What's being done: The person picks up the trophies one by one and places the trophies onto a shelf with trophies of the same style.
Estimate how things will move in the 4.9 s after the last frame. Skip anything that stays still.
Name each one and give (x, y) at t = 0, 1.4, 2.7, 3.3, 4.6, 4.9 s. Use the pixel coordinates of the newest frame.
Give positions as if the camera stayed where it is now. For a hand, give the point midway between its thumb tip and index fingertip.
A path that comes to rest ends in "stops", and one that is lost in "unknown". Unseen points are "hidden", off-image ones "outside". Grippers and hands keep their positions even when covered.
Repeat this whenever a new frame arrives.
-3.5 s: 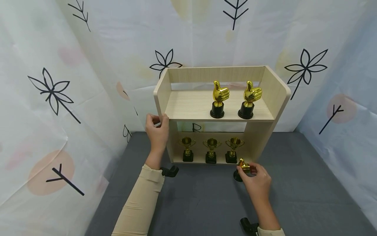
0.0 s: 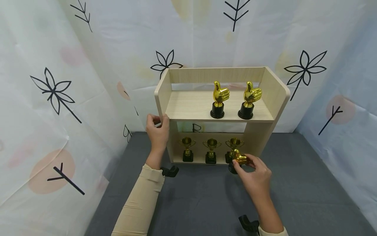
gold thumbs-up trophy with black base: (237, 161) (235, 154) (233, 142) (231, 139) (226, 135) (226, 135)
right hand: (239, 159) (239, 152) (236, 140) (236, 136) (230, 133) (229, 132)

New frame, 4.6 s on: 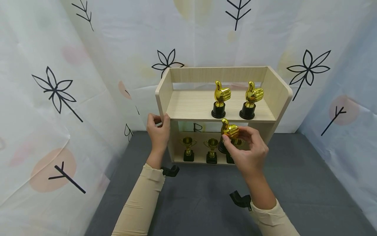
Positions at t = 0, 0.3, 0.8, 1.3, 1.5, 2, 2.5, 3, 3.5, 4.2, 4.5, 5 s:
gold thumbs-up trophy with black base: (227, 136) (226, 135) (224, 135) (220, 133) (219, 132) (215, 128) (212, 121) (211, 115) (208, 112) (206, 109) (205, 108) (201, 105)
right hand: (231, 133) (230, 132) (227, 132) (224, 130) (223, 129) (218, 124) (216, 118) (215, 110) (212, 106) (209, 103) (207, 102) (203, 100)

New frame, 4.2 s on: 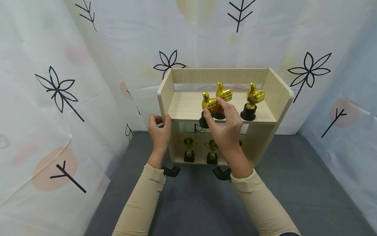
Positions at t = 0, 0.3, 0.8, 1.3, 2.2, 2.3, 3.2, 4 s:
gold thumbs-up trophy with black base: (208, 109) (207, 109) (203, 106) (198, 104) (193, 101) stops
right hand: (211, 104) (209, 102) (205, 100) (199, 98) (193, 95) stops

